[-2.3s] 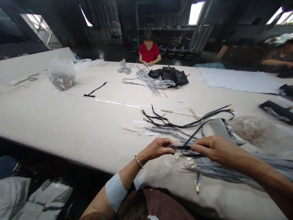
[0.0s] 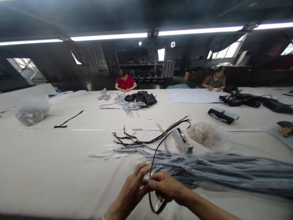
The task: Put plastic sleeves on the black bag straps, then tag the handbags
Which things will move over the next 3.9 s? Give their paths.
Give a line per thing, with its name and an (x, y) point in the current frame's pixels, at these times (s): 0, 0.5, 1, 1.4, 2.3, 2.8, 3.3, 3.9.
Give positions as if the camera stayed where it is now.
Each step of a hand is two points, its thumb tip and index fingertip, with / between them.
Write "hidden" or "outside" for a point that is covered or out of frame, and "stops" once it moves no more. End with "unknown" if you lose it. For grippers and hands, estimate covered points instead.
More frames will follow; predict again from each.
black bag strap: (151, 172) (161, 161) (149, 166) (123, 205) (119, 181) (121, 184) (128, 168) (120, 171)
clear plastic sleeve: (143, 182) (135, 175) outside outside (107, 192) (108, 195) (112, 182) (98, 210)
right hand: (147, 183)/(149, 190) (155, 147)/(156, 151) (121, 214)/(128, 209) (127, 204)/(131, 199) (118, 185)/(133, 178) (119, 186)/(130, 187) (129, 166)/(136, 169) (130, 163)/(134, 161)

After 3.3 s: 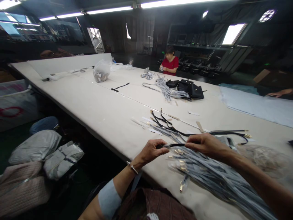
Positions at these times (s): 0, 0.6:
black bag strap: (179, 145) (170, 143)
clear plastic sleeve: (163, 147) (150, 158)
left hand: (169, 150)/(169, 150) (159, 142)/(158, 148)
right hand: (183, 144)/(187, 150) (182, 142)/(183, 142)

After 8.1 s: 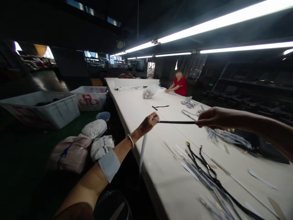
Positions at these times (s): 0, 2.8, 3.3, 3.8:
bunch of black bag straps: (215, 182) (258, 202) outside outside
left hand: (159, 117)/(157, 121) (258, 204)/(255, 207) outside unknown

